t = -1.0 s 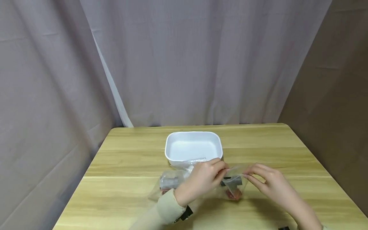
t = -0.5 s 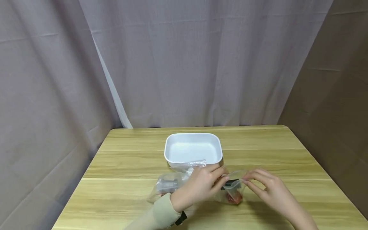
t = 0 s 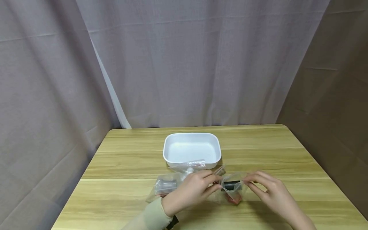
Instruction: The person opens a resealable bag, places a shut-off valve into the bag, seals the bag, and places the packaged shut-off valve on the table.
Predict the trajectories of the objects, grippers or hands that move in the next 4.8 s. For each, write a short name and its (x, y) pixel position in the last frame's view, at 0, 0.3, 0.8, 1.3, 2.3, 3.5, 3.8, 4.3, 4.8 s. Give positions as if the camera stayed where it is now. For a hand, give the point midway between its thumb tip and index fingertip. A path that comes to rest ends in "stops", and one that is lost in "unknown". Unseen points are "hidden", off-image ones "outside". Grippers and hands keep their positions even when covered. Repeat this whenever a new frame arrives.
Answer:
clear resealable bag containing a red-handled shut-off valve: (232, 189) (234, 191) (234, 192) (233, 194) (233, 194) (233, 199) (231, 201) (230, 199) (229, 198)
left hand: (228, 183) (233, 185) (230, 191) (226, 187) (225, 184) (233, 192) (233, 193) (232, 194) (230, 190)
right hand: (248, 182) (251, 185) (253, 188) (258, 192) (263, 198) (235, 196) (234, 197) (234, 198) (233, 192)

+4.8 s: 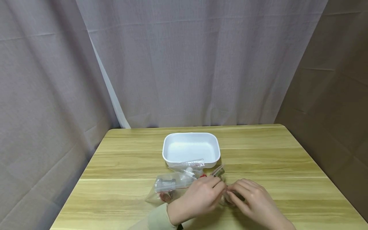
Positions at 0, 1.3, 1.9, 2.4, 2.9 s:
left hand: (229, 189) (228, 188) (226, 186) (224, 185) (211, 181)
right hand: (232, 191) (239, 191) (249, 191) (261, 191) (295, 188)

